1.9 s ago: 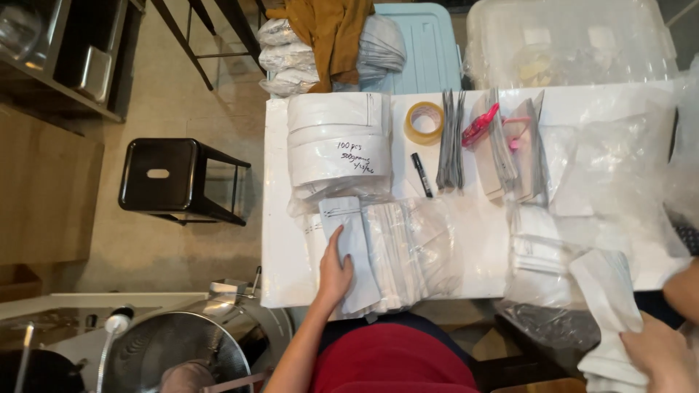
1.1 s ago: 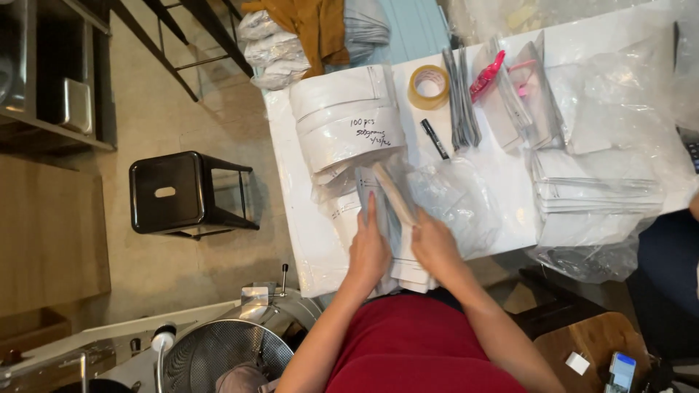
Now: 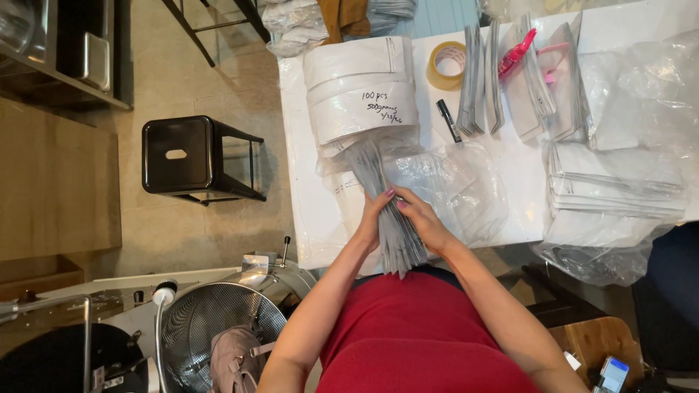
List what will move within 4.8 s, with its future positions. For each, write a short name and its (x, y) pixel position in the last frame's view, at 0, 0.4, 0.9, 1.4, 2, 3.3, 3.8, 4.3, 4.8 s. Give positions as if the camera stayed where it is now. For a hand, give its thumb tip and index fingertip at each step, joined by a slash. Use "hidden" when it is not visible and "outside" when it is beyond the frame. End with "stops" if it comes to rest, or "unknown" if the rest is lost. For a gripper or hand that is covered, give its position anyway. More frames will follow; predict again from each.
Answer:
stack of grey-white flat pouches: (388, 210) (365, 209) (357, 207) (359, 205) (357, 207) (357, 206) (357, 205) (362, 207) (363, 205)
left hand: (392, 191)/(379, 179) (379, 197)/(368, 177) (368, 199)/(359, 178) (367, 197)/(357, 174) (369, 201)/(360, 175) (366, 205)/(362, 186) (367, 206)/(363, 187) (374, 208)/(366, 179) (374, 210)/(366, 180)
right hand: (397, 204)/(387, 187) (379, 212)/(374, 193) (373, 213)/(367, 193) (380, 211)/(375, 191) (369, 220)/(371, 195) (386, 209)/(385, 180) (374, 207)/(373, 190) (379, 196)/(380, 193) (379, 191)/(387, 195)

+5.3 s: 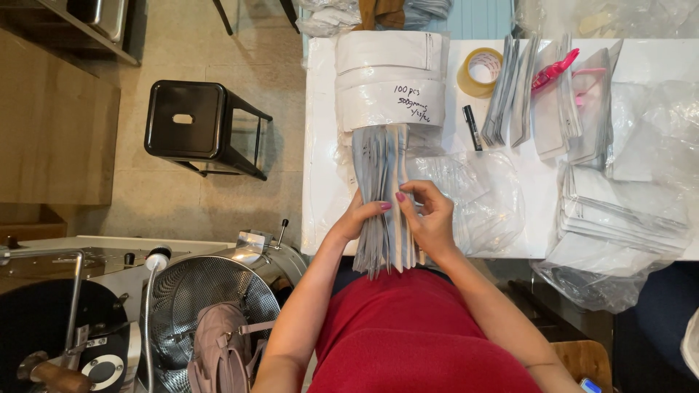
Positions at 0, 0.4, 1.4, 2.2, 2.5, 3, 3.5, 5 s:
stack of grey-white flat pouches: (383, 199) (382, 199) (383, 199) (384, 200) (383, 199) (382, 201) (373, 199) (366, 186)
left hand: (391, 203)/(386, 174) (391, 204)/(386, 172) (396, 202)/(383, 164) (396, 201)/(384, 167) (397, 197)/(383, 163) (397, 197)/(386, 168) (380, 188)/(386, 178) (366, 182)/(365, 165)
right hand: (401, 194)/(405, 187) (405, 190)/(398, 186) (408, 193)/(391, 179) (398, 209)/(406, 174) (404, 205)/(394, 193) (403, 209)/(409, 174) (395, 221)/(390, 196) (408, 201)/(391, 190)

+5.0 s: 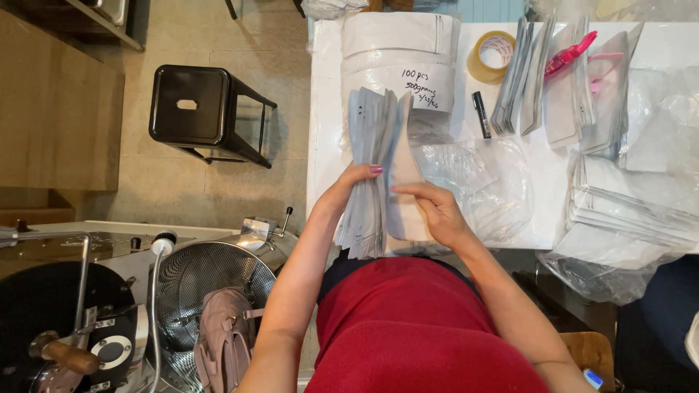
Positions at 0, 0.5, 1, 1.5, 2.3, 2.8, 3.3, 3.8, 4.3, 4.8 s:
left hand: (371, 171)/(370, 154) (391, 175)/(389, 152) (394, 173)/(392, 150) (391, 173)/(388, 144) (393, 173)/(387, 143) (388, 173)/(383, 148) (393, 172)/(387, 146) (396, 173)/(390, 147) (398, 175)/(391, 145) (392, 177)/(384, 151)
right hand: (414, 190)/(397, 178) (386, 214)/(390, 183) (388, 204)/(390, 183) (400, 196)/(400, 183) (392, 198)/(391, 185) (418, 189)/(411, 163) (400, 193)/(394, 193) (409, 184)/(407, 191) (412, 190)/(425, 165) (396, 196)/(392, 196)

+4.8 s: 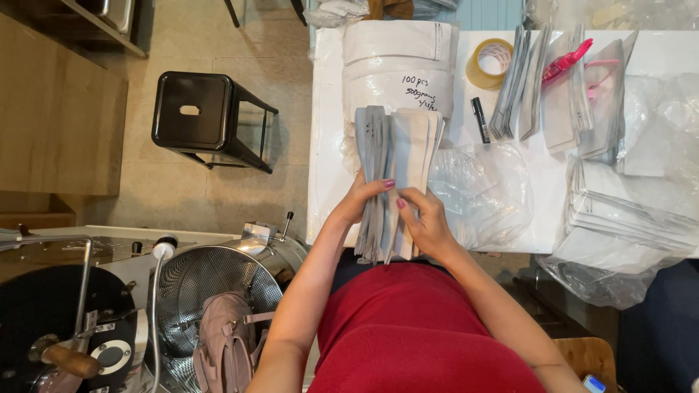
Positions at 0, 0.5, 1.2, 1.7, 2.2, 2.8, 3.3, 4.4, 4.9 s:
left hand: (393, 181)/(384, 156) (392, 179)/(384, 156) (389, 182)/(384, 160) (373, 190)/(381, 184) (374, 191)/(383, 185) (397, 180)/(391, 154) (398, 177)/(388, 151) stops
right hand: (397, 200)/(393, 199) (406, 197)/(396, 179) (377, 216)/(389, 187) (366, 224)/(383, 195) (364, 226)/(382, 196) (386, 199)/(389, 177) (409, 189)/(392, 177) (410, 193)/(400, 184) (390, 201)/(393, 186)

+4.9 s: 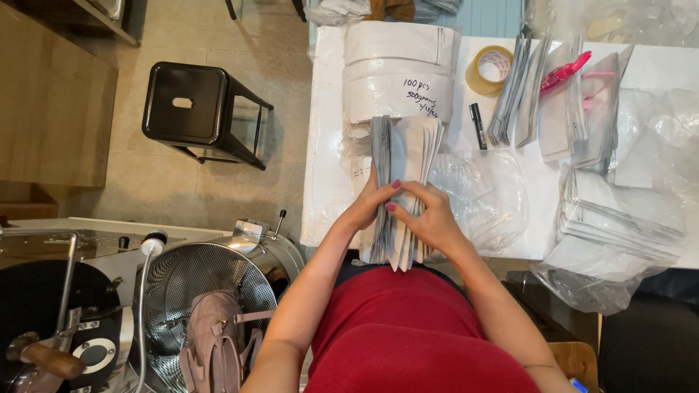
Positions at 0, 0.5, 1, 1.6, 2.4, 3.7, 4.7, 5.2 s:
stack of grey-white flat pouches: (382, 189) (375, 186) (382, 187) (385, 188) (337, 184) (326, 134) (300, 68) (296, 62)
bundle of white flat pouches: hidden hidden hidden hidden (446, 138) (470, 69) (469, 77) (465, 63)
left hand: (399, 180)/(389, 149) (395, 170)/(386, 144) (395, 171)/(383, 141) (404, 174)/(381, 138) (348, 168)/(359, 165) (345, 119)/(317, 105) (315, 56)/(312, 43) (309, 55)/(309, 48)
right hand: (389, 204)/(392, 189) (416, 194)/(410, 182) (391, 203)/(392, 190) (401, 197)/(450, 150) (444, 134)/(452, 130) (469, 73)/(481, 68) (462, 84)/(475, 78) (462, 62)/(486, 60)

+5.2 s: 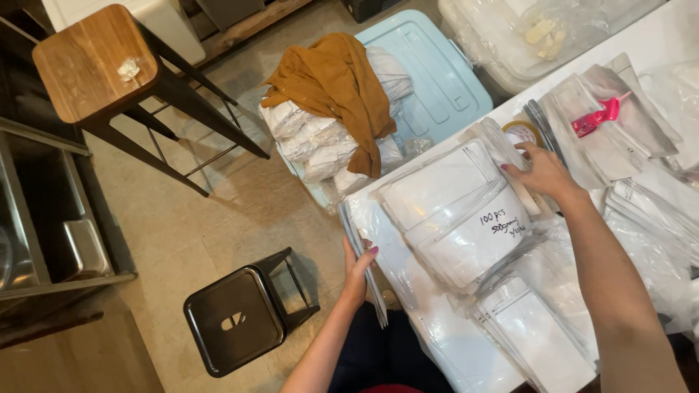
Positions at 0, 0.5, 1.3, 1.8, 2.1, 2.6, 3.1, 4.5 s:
stack of grey-white flat pouches: (364, 262) (346, 252) (326, 200) (337, 187) (351, 198) (345, 213) (352, 201) (357, 202)
left hand: (373, 250)/(363, 239) (358, 237)/(349, 227) (336, 190)/(330, 176) (347, 176)/(341, 164) (359, 175)/(365, 179) (358, 193)/(354, 189) (364, 191)/(364, 179) (368, 193)/(370, 186)
right hand: (504, 166)/(517, 147) (542, 151)/(562, 134) (535, 84)/(577, 74) (570, 51)/(608, 43) (456, 117)/(462, 103) (435, 165)/(434, 156) (594, 240)/(623, 242) (614, 258)/(664, 232)

